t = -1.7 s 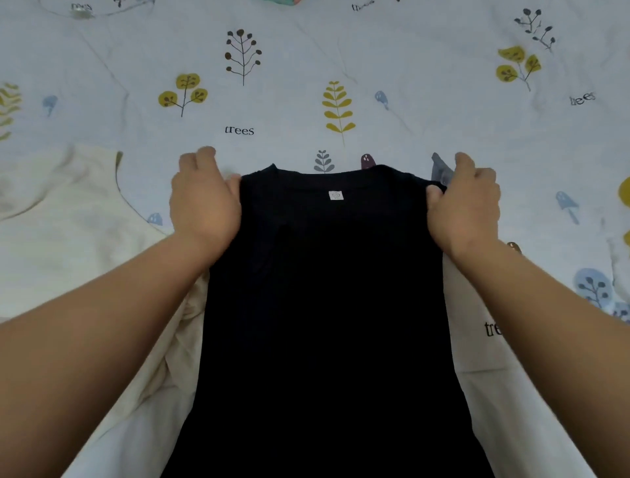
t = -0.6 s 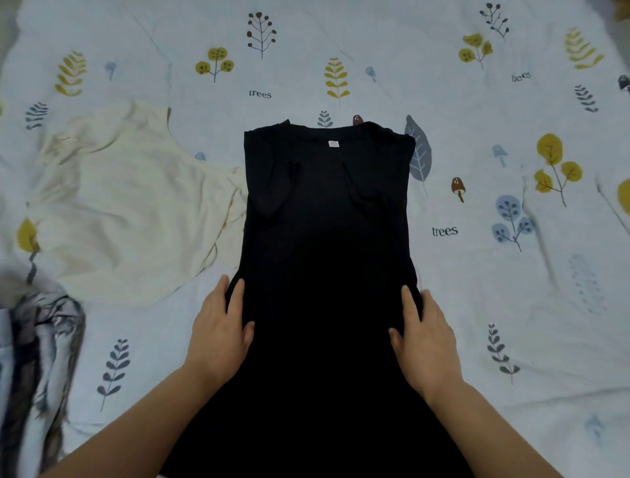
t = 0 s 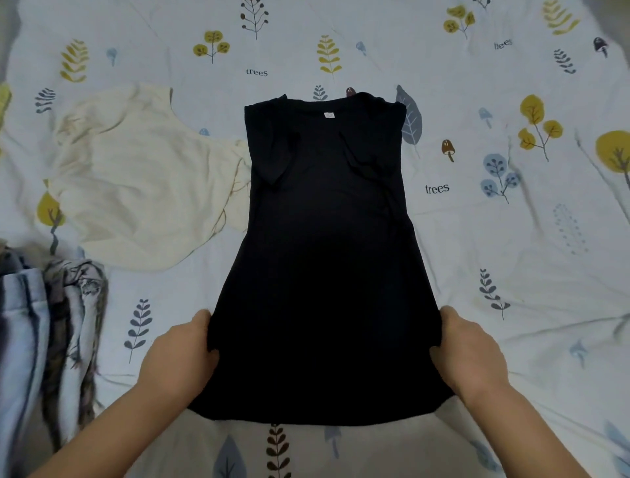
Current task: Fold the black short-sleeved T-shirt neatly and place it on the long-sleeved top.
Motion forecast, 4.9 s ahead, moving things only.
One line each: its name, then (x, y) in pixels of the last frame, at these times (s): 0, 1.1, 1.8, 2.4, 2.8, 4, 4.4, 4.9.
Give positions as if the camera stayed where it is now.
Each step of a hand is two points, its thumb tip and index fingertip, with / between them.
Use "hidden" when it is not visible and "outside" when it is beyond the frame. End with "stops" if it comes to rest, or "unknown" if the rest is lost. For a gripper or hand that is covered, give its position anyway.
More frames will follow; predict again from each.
black short-sleeved T-shirt: (327, 261) (329, 258) (329, 255) (329, 210) (326, 157) stops
left hand: (210, 339)/(203, 334) (272, 387)/(267, 365) (262, 388)/(288, 364) (274, 184)/(287, 196) (257, 69)/(272, 76) (305, 133)/(309, 106) (295, 138)/(288, 110) (278, 207)/(288, 180)
right hand: (447, 344)/(445, 334) (384, 377)/(382, 363) (409, 388)/(370, 355) (382, 214)/(383, 220) (376, 88)/(368, 86) (334, 139)/(336, 108) (349, 131)/(358, 104) (367, 219)/(356, 170)

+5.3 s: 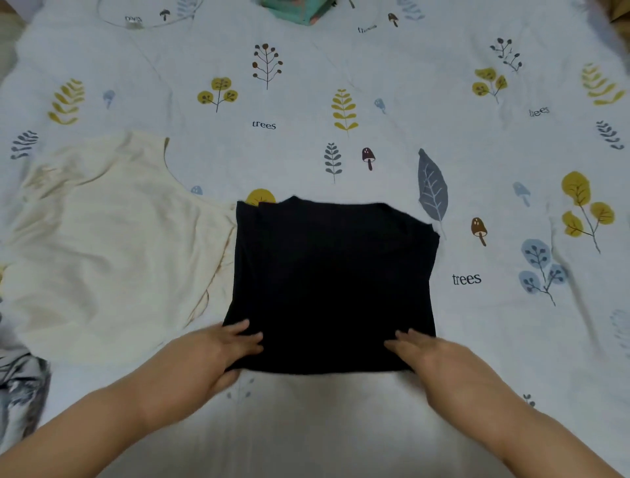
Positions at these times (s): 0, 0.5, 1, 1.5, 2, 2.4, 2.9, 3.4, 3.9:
black short-sleeved T-shirt: (334, 288) (335, 277) (332, 279) (329, 279) (329, 329) (215, 388) hidden outside outside
left hand: (253, 362)/(279, 335) (262, 223)/(260, 220) (283, 264)/(275, 227) (267, 271)/(240, 234) (242, 304)/(241, 259) outside unknown
right hand: (429, 363)/(370, 322) (417, 247)/(414, 233) (377, 270)/(388, 235) (384, 283)/(414, 260) (396, 319)/(404, 289) (288, 383)/(266, 326) unknown

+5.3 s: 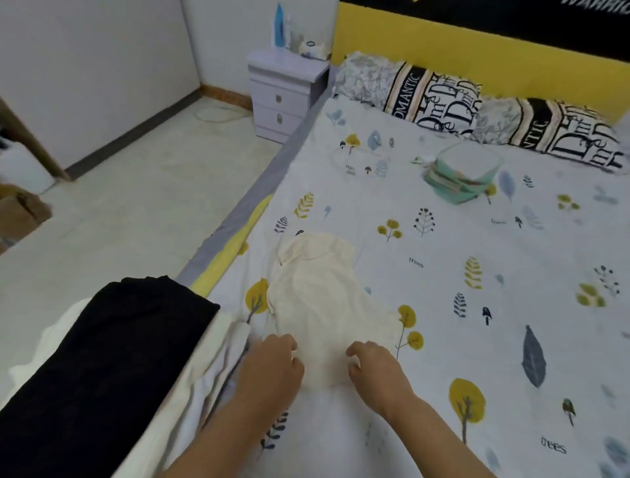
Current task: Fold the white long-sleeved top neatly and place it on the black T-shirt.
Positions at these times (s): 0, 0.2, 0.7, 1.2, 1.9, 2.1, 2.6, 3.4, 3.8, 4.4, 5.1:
white long-sleeved top: (320, 310) (320, 310) (328, 314) (374, 319) hidden hidden hidden hidden hidden hidden hidden
left hand: (292, 348)/(294, 337) (291, 347)/(290, 328) (301, 328)/(289, 313) (395, 325)/(406, 316) unknown
right hand: (352, 356)/(345, 345) (359, 367)/(353, 347) (332, 390)/(333, 358) (380, 337)/(393, 324) unknown

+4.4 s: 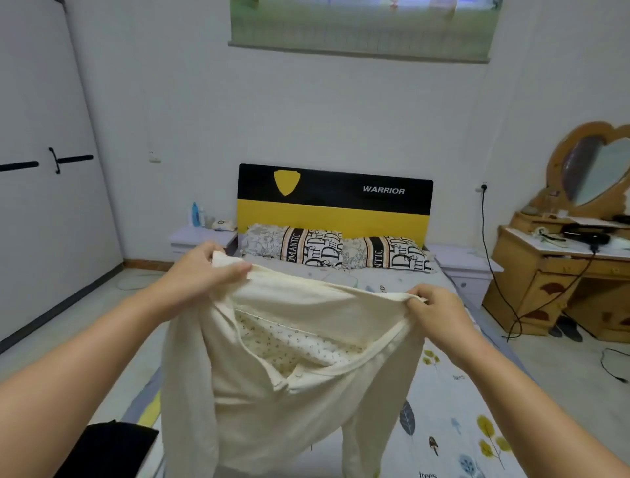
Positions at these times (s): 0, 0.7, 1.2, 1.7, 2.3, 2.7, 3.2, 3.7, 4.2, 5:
white long-sleeved top: (285, 379) (311, 392) (358, 428) (364, 432) outside (336, 477) outside outside outside outside
left hand: (252, 259)/(233, 266) (221, 234)/(213, 256) (231, 287)/(233, 299) (273, 278)/(268, 293) (297, 409)/(291, 389) (291, 369)/(288, 371) (314, 414)/(311, 396) (301, 422)/(293, 412) (245, 453)/(241, 455) outside
right hand: (411, 299)/(400, 309) (444, 316)/(450, 330) (534, 302)/(515, 307) (491, 304)/(491, 313) (403, 393)/(406, 399) (386, 379)/(395, 388) (359, 417)/(375, 397) (353, 443)/(362, 423) outside/(328, 458) outside

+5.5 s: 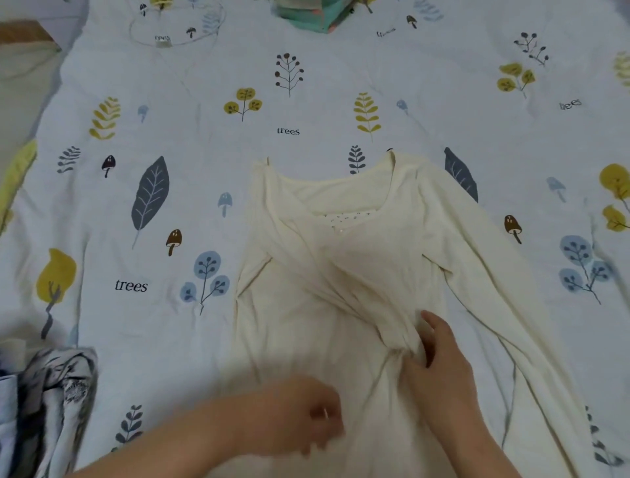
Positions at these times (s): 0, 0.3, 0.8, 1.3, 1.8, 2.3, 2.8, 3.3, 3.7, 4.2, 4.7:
white long-sleeved top: (340, 330) (334, 328) (334, 319) (332, 323) (341, 319) (344, 324) (393, 336) (338, 334) (331, 336) (326, 325) (334, 311)
left hand: (342, 418)/(338, 428) (279, 221)/(300, 197) (214, 174)/(220, 177) (244, 204)/(245, 195) (363, 332)/(356, 286) (413, 337)/(416, 297) (466, 300)/(506, 352) (309, 314)/(300, 328) (292, 345)/(309, 337) (272, 325)/(270, 310) (276, 309)/(282, 300)
right hand: (402, 348)/(412, 306) (399, 366)/(411, 359) (399, 348)/(395, 348) (419, 342)/(439, 336) (368, 374)/(384, 351) (559, 388)/(560, 379) (489, 326)/(481, 316) (396, 354)/(400, 302) (344, 402)/(359, 383) (369, 270)/(359, 259) (398, 189)/(397, 193)

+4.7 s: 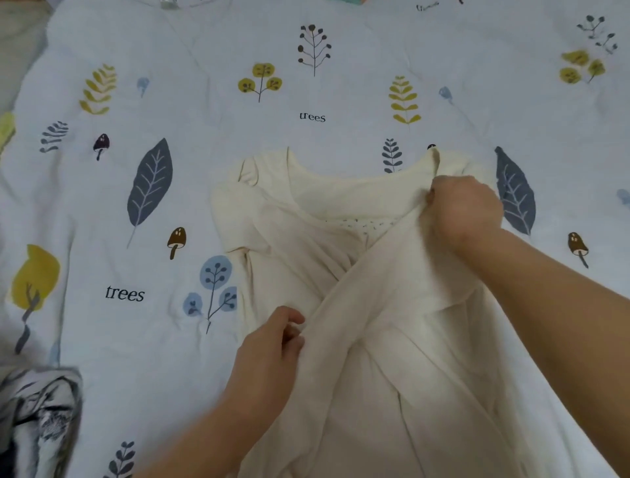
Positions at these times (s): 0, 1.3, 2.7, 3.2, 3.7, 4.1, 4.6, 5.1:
white long-sleeved top: (364, 335) (367, 374) (367, 259) (367, 232) (356, 243) (357, 242) (355, 325) (353, 344)
left hand: (297, 332)/(308, 324) outside/(280, 451) (234, 189)/(245, 192) (252, 164)/(254, 165) (306, 259)/(292, 216) (302, 312)/(319, 257) (263, 434)/(289, 387) (346, 360)/(328, 299)
right hand: (445, 194)/(441, 197) outside/(410, 416) (507, 208)/(529, 225) (499, 175)/(498, 163) (407, 252)/(419, 213) (413, 315)/(408, 257) (478, 420)/(439, 393) (473, 334)/(497, 326)

